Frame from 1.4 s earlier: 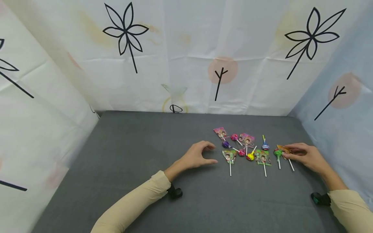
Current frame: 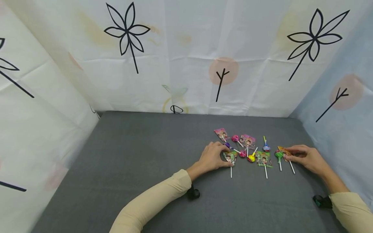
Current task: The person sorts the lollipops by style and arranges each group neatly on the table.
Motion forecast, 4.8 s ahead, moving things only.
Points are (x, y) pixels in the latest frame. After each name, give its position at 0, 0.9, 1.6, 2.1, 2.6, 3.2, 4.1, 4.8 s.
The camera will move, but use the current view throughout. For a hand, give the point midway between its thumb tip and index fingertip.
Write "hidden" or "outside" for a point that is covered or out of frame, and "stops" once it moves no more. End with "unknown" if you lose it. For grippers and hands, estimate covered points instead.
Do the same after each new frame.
flat lollipop in green wrapper: (231, 159) (231, 158) (230, 159) (228, 157) (223, 154) (198, 146) (163, 138) (150, 139)
left hand: (231, 160) (234, 159) (234, 161) (232, 159) (225, 157) (200, 147) (163, 138) (150, 140)

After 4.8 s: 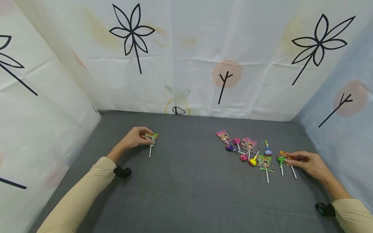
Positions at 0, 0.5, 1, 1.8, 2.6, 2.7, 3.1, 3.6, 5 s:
flat lollipop in orange wrapper: (287, 157) (287, 157) (287, 157) (288, 157) (291, 157) (291, 157) (294, 153) (292, 141) (234, 142)
right hand: (289, 160) (289, 160) (292, 157) (289, 157) (292, 155) (292, 155) (295, 149) (293, 138) (235, 140)

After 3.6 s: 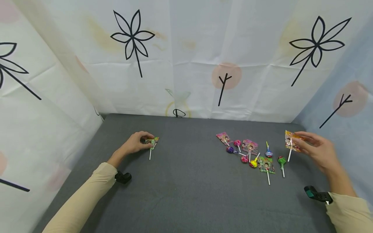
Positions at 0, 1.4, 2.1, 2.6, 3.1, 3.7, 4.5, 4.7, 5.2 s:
flat lollipop in orange wrapper: (293, 142) (234, 143) (213, 144) (187, 147) (174, 146) (166, 145) stops
right hand: (294, 139) (235, 142) (212, 142) (187, 147) (172, 145) (163, 144) stops

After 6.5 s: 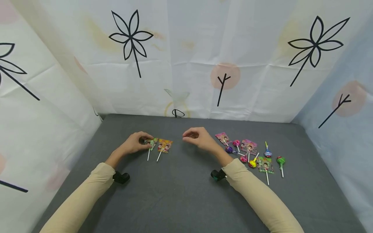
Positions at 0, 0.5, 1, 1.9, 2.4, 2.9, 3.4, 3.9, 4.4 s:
right hand: (182, 139) (204, 140) (233, 143) (275, 150) (271, 160) (268, 162) (267, 162) (266, 163) (263, 163)

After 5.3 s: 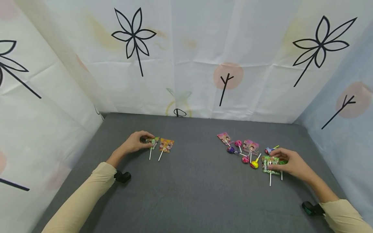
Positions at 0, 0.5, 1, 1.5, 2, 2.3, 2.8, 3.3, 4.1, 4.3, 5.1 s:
flat lollipop in green wrapper: (270, 165) (274, 153) (261, 152) (247, 153) (233, 152) (224, 150) (206, 150) (189, 149) (181, 148) stops
right hand: (269, 162) (274, 150) (261, 148) (247, 152) (234, 149) (225, 148) (205, 148) (188, 147) (180, 146) stops

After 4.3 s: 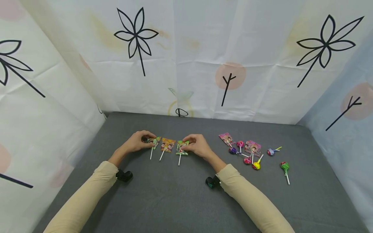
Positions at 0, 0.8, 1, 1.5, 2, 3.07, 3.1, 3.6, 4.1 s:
right hand: (181, 145) (180, 146) (180, 146) (181, 146) (194, 140) (246, 136) (248, 136) (261, 138) (259, 144)

